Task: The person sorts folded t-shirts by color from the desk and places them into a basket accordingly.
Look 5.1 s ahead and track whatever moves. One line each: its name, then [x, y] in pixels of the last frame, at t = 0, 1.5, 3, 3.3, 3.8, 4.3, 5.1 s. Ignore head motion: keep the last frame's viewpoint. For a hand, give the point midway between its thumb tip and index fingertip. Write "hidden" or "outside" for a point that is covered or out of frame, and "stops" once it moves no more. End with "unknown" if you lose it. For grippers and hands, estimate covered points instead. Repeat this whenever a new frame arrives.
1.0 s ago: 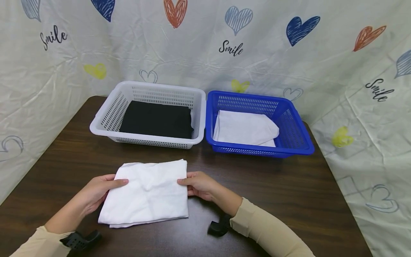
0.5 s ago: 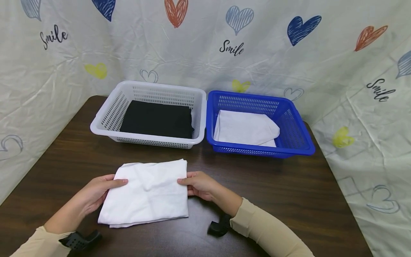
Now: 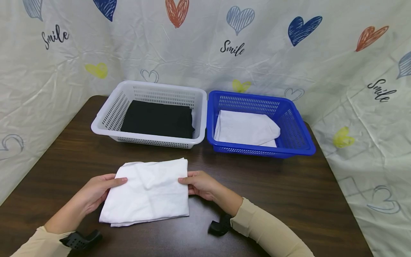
folded white t-shirt: [149, 191] [161, 181] [178, 157] [185, 150] [195, 139] [205, 126] [221, 113]
left hand: [131, 180] [141, 168] [157, 142] [164, 135] [175, 124] [186, 111] [202, 97]
right hand: [181, 180] [198, 173] [216, 149] [222, 142] [233, 131] [242, 118] [256, 105]

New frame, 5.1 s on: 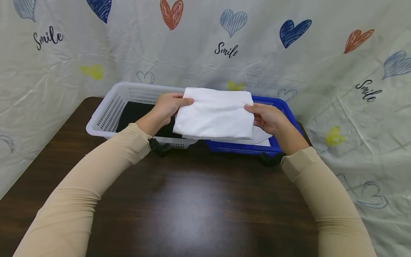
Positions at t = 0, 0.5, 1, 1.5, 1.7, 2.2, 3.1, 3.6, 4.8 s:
folded white t-shirt: [216, 114] [223, 105] [234, 106] [240, 109] [242, 110] [244, 116] [244, 124] [244, 127] [241, 129]
left hand: [197, 98] [206, 91] [218, 90] [224, 96] [225, 97] [229, 103] [231, 112] [231, 115] [224, 116]
right hand: [250, 105] [256, 98] [267, 97] [272, 101] [273, 103] [275, 108] [272, 119] [271, 121] [276, 125]

